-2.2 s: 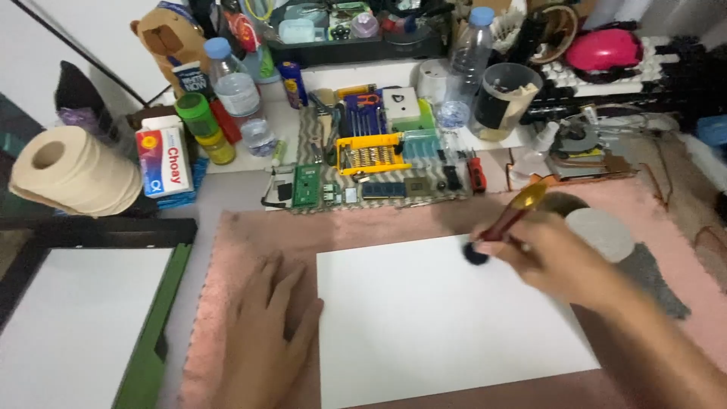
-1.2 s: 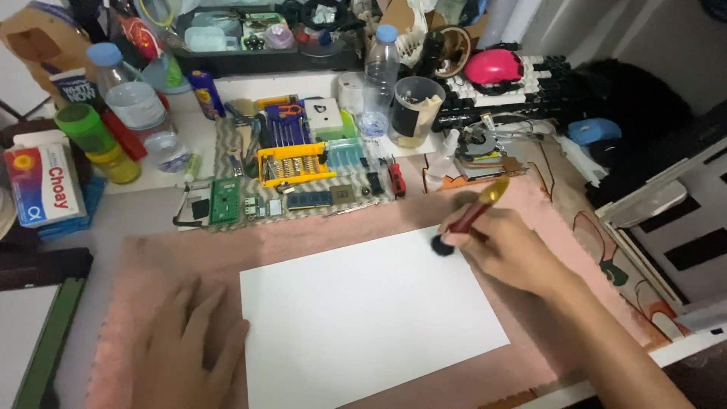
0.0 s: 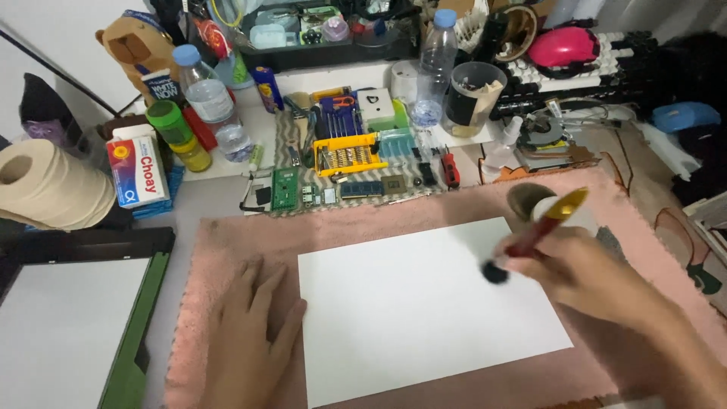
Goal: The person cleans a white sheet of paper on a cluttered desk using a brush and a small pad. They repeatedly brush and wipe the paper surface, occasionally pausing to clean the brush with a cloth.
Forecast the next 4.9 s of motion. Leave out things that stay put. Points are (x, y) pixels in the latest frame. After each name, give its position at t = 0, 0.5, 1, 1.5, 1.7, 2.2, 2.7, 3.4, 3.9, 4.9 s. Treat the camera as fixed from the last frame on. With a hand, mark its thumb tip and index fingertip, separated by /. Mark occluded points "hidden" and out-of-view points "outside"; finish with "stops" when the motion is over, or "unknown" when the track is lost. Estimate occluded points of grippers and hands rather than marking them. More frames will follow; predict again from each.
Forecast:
red and gold handled brush: (534, 235) (497, 260) (466, 237) (426, 271) (425, 241) (370, 282) (336, 266) (322, 307) (385, 298) (469, 274)
left hand: (297, 304)/(281, 267) (299, 304)/(284, 269) (300, 303)/(283, 268) (298, 303)/(281, 267) (297, 303)/(280, 267) (277, 299)/(281, 271) (281, 301)/(280, 271) (295, 303)/(280, 271) (301, 304)/(283, 269) (300, 308)/(283, 272)
right hand: (509, 267)/(494, 266) (474, 295)/(462, 288) (443, 274)/(455, 280) (397, 304)/(393, 307) (402, 282)/(398, 280) (349, 320)/(343, 321) (318, 301)/(320, 309) (314, 338)/(308, 341) (378, 339)/(373, 346) (437, 310)/(445, 315)

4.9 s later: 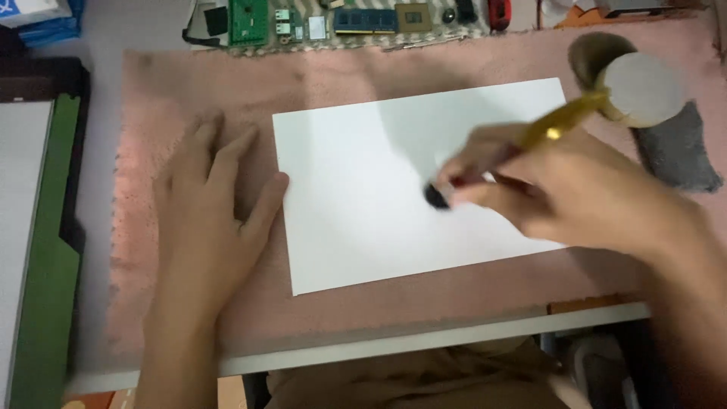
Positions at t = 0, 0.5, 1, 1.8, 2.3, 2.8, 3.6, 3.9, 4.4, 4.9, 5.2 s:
red and gold handled brush: (513, 148) (559, 170) (641, 123) (688, 169) outside (718, 201) (588, 192) (571, 192) (551, 223) (480, 218) (441, 235)
left hand: (277, 181)/(250, 133) (274, 185)/(247, 136) (272, 183)/(245, 135) (269, 185)/(240, 131) (263, 187)/(239, 136) (267, 187)/(239, 136) (272, 182)/(244, 131) stops
right hand: (461, 193)/(466, 199) (481, 218)/(461, 217) (540, 170)/(540, 176) (579, 208)/(560, 198) (623, 225)/(607, 197) (607, 248)/(586, 229) (504, 220)/(496, 201) (493, 221)/(481, 204) (493, 278)/(450, 260) (424, 254)/(395, 237) (396, 248)/(364, 247)

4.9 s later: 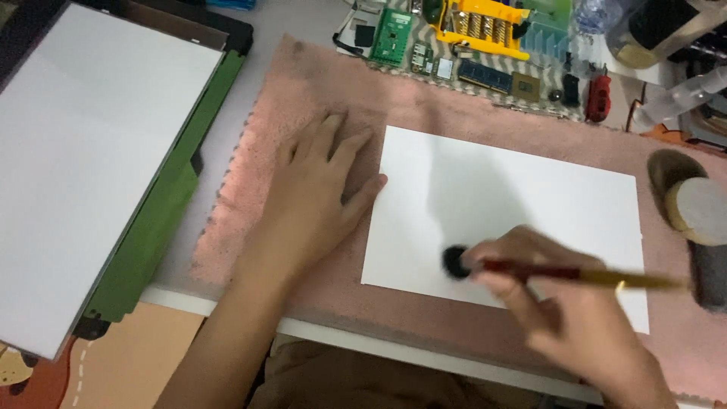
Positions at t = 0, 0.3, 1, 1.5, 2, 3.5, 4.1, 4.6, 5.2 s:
red and gold handled brush: (557, 273) (521, 276) (487, 276) (460, 239) (464, 247) (459, 64) (712, 145) (495, 113) outside
left hand: (380, 176)/(366, 131) (381, 179)/(367, 133) (380, 177)/(369, 136) (381, 178)/(369, 133) (380, 176)/(367, 132) (387, 187)/(368, 126) (387, 190)/(365, 126) (399, 199)/(366, 128) (396, 204)/(370, 134)
right hand: (490, 289)/(469, 264) (469, 275)/(445, 263) (437, 281)/(393, 278) (419, 263)/(395, 243) (433, 285)/(389, 268) (422, 104)/(410, 102) (651, 170)/(642, 172) (445, 141)/(435, 144) (675, 195)/(669, 194)

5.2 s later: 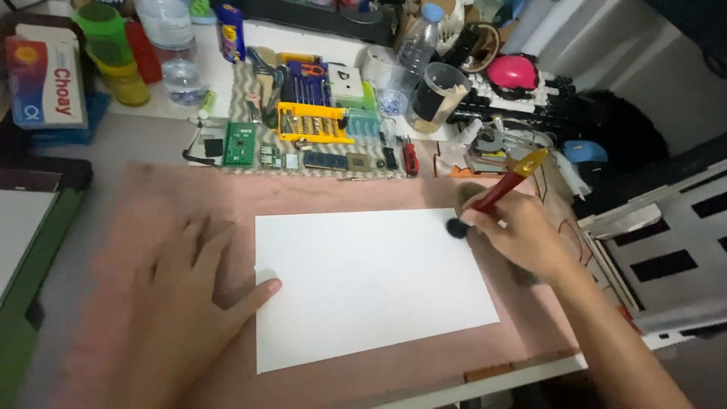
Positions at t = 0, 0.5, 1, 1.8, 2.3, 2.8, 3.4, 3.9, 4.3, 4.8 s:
red and gold handled brush: (498, 192) (283, 214) (496, 203) (512, 217) (307, 243) (513, 229) (447, 245) (393, 259) (412, 262) (409, 266)
left hand: (272, 286)/(232, 230) (231, 252)/(242, 228) (243, 267)/(247, 254) (245, 267)/(240, 262) (247, 267)/(247, 263) (256, 271)/(251, 263) (256, 272)/(249, 264) (256, 271)/(249, 265) (263, 275)/(253, 265) (262, 279)/(252, 261)
right hand: (467, 216)/(467, 215) (254, 243)/(260, 248) (466, 224)/(469, 230) (477, 238)/(477, 246) (278, 276)/(277, 278) (468, 255)/(460, 246) (411, 274)/(399, 264) (357, 284)/(348, 288) (374, 291)/(365, 300) (369, 299)/(357, 301)

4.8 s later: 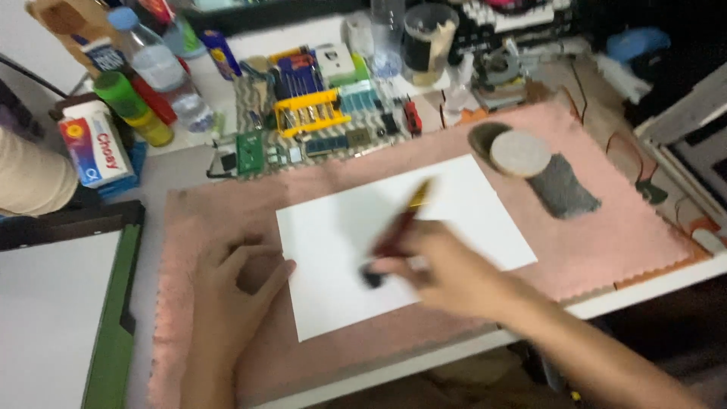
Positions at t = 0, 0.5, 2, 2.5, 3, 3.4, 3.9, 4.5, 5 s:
red and gold handled brush: (398, 231) (530, 205) (607, 159) (641, 201) stops
white sheet of paper: (400, 241) (400, 241) (400, 241) (400, 248) (399, 252) (389, 248) (377, 249) (391, 240) (400, 236)
round white and yellow pad: (519, 152) (519, 152) (519, 152) (519, 157) (568, 141) (557, 133) hidden hidden hidden
small round olive-brown pad: (487, 137) (487, 137) (487, 137) (487, 137) (487, 137) (487, 137) (493, 138) (441, 160) (274, 207)
right hand: (374, 268)/(367, 272) (503, 243)/(488, 239) (607, 179)/(616, 165) (506, 174)/(520, 125) (550, 148)/(563, 115) (528, 132)/(525, 113) (521, 139)/(518, 124) (443, 169)/(446, 158) (298, 225)/(258, 215)

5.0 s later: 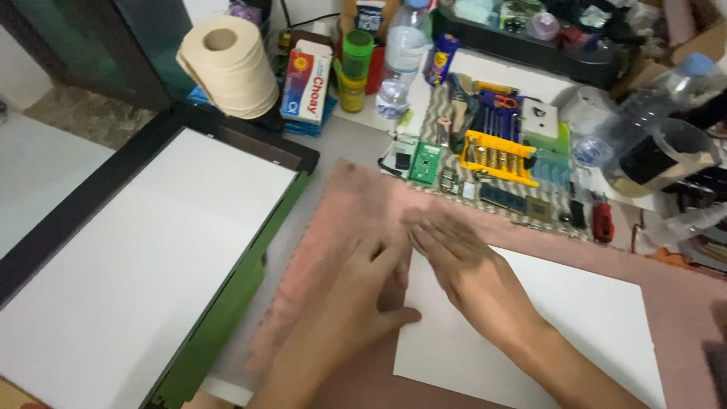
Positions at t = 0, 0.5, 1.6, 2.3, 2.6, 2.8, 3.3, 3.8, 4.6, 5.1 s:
small round olive-brown pad: (425, 231) (421, 243) (427, 257) (411, 362) (474, 274) (459, 236) (442, 258) (459, 369) (485, 263) (485, 395)
left hand: (416, 321)/(398, 288) (418, 316)/(412, 291) (430, 280)/(429, 229) (428, 262)/(427, 242) (422, 274)/(429, 241) (425, 277)/(431, 241) (428, 278)/(431, 242) (426, 277)/(429, 241) (459, 288)/(464, 253) (458, 283)/(461, 250)
right hand: (442, 264)/(414, 233) (432, 280)/(407, 243) (443, 295)/(410, 257) outside/(394, 377) (502, 324)/(466, 274) (476, 274)/(446, 227) (470, 301)/(431, 258) outside/(440, 380) (499, 301)/(471, 259) outside

